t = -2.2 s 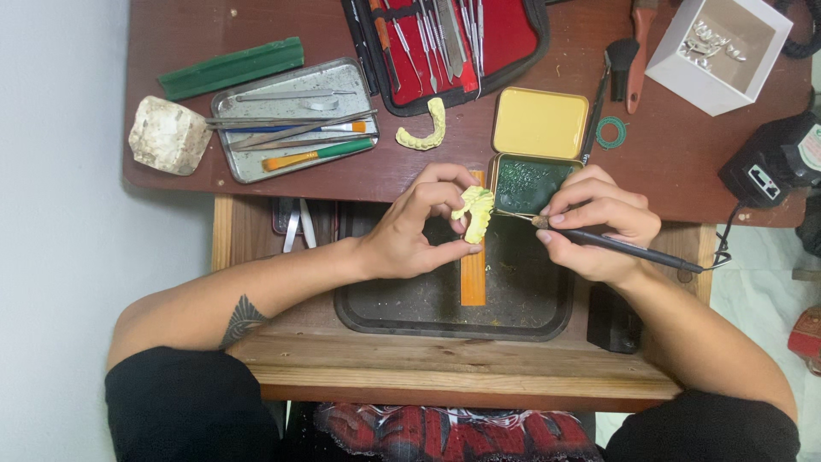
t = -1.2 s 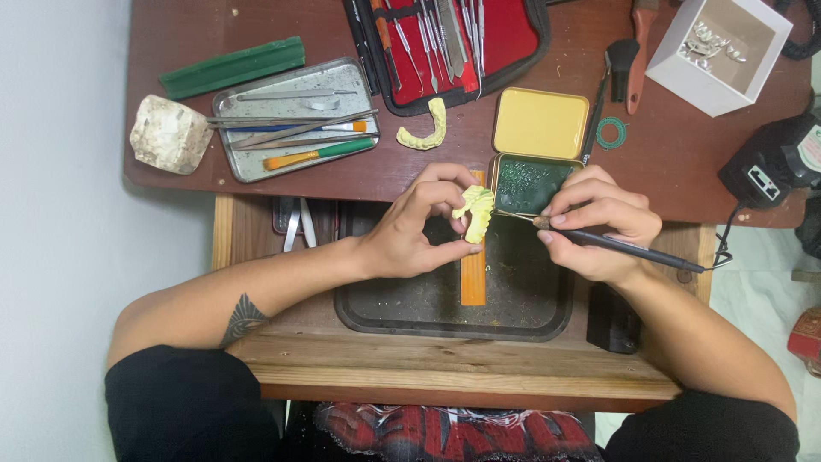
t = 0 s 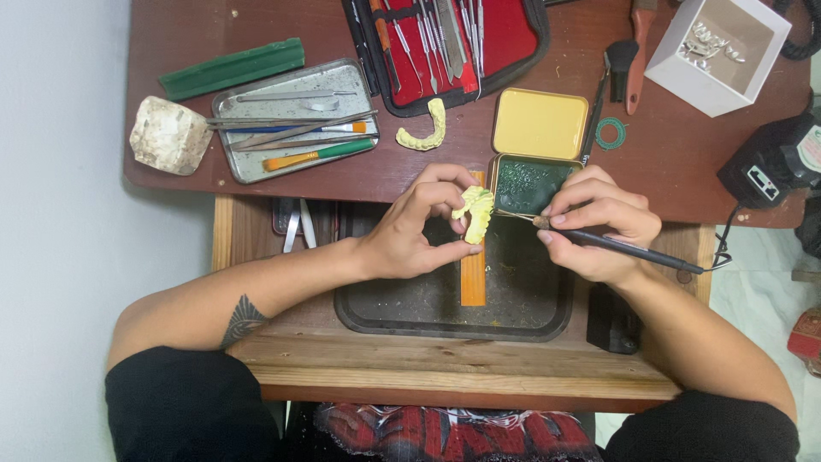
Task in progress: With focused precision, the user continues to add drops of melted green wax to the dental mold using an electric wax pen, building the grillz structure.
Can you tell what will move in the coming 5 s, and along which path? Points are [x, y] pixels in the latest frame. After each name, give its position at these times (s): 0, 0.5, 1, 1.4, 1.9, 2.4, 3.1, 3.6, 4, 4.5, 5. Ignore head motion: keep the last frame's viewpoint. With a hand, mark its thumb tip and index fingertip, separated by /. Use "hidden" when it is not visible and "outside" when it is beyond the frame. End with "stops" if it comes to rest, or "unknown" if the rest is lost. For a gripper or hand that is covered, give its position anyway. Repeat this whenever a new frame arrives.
yellow dental mold: [476, 212] [476, 212] [476, 212] [476, 213] [476, 219] [486, 193] [501, 220] [497, 217] stops
black electric wax pen: [603, 241] [603, 241] [603, 241] [625, 232] [648, 210] [636, 202] [624, 204] stops
left hand: [479, 244]/[461, 205] [478, 243]/[461, 204] [480, 244]/[462, 205] [474, 244]/[460, 206] [474, 242]/[467, 212] [477, 203]/[478, 173] [492, 215]/[506, 197] [485, 212]/[495, 191] [484, 210]/[496, 185] stops
right hand: [536, 226]/[552, 227] [537, 225]/[554, 225] [538, 226]/[554, 226] [567, 218]/[588, 213] [587, 188]/[602, 190] [562, 181]/[585, 184] [556, 179]/[573, 185] stops

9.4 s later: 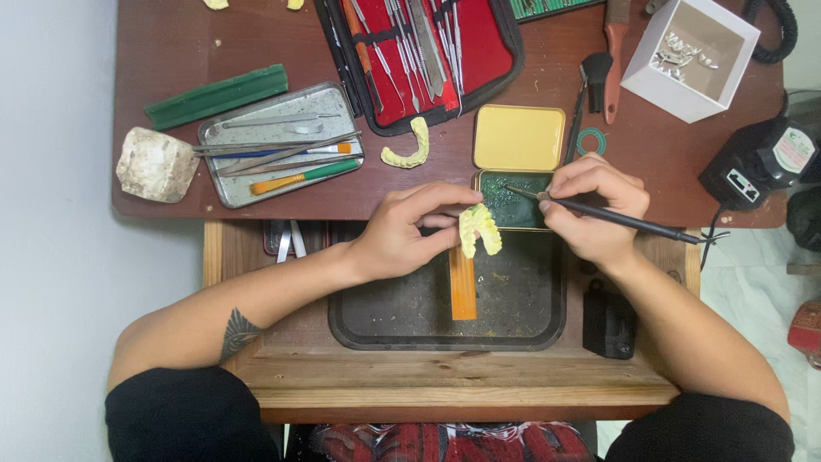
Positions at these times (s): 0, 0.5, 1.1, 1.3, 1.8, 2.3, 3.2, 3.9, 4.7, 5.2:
right hand: [537, 195]/[552, 198] [537, 194]/[551, 199] [536, 194]/[553, 198] [537, 194]/[554, 198] [536, 196]/[551, 199] [544, 218]/[567, 211] [535, 229]/[557, 222] stops

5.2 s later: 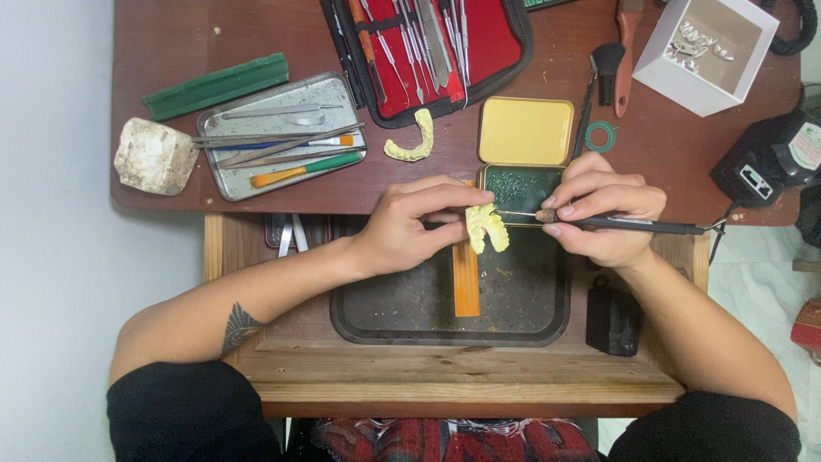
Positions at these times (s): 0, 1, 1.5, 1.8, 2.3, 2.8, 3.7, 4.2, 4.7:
black electric wax pen: [602, 222] [602, 222] [604, 220] [604, 220] [605, 221] [605, 221] [616, 211] [610, 212] [607, 212]
right hand: [540, 226]/[560, 220] [539, 225]/[559, 219] [540, 223]/[559, 217] [542, 222]/[560, 216] [542, 222]/[563, 216] [543, 222]/[564, 217] [545, 193]/[569, 194] [542, 185]/[563, 191] [541, 184]/[559, 193]

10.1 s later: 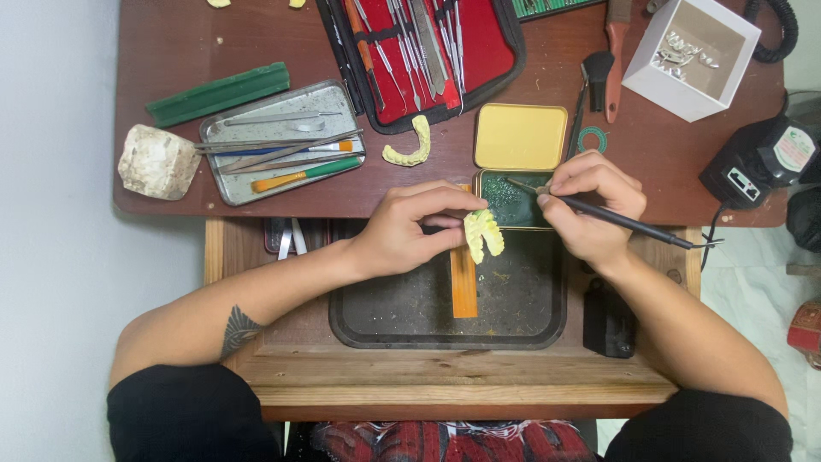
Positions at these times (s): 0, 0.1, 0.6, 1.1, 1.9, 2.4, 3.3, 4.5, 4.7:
right hand: [538, 187]/[553, 196] [537, 187]/[553, 196] [537, 187]/[555, 196] [538, 189]/[555, 198] [539, 188]/[554, 197] [540, 188]/[556, 197] [537, 229]/[558, 219] stops

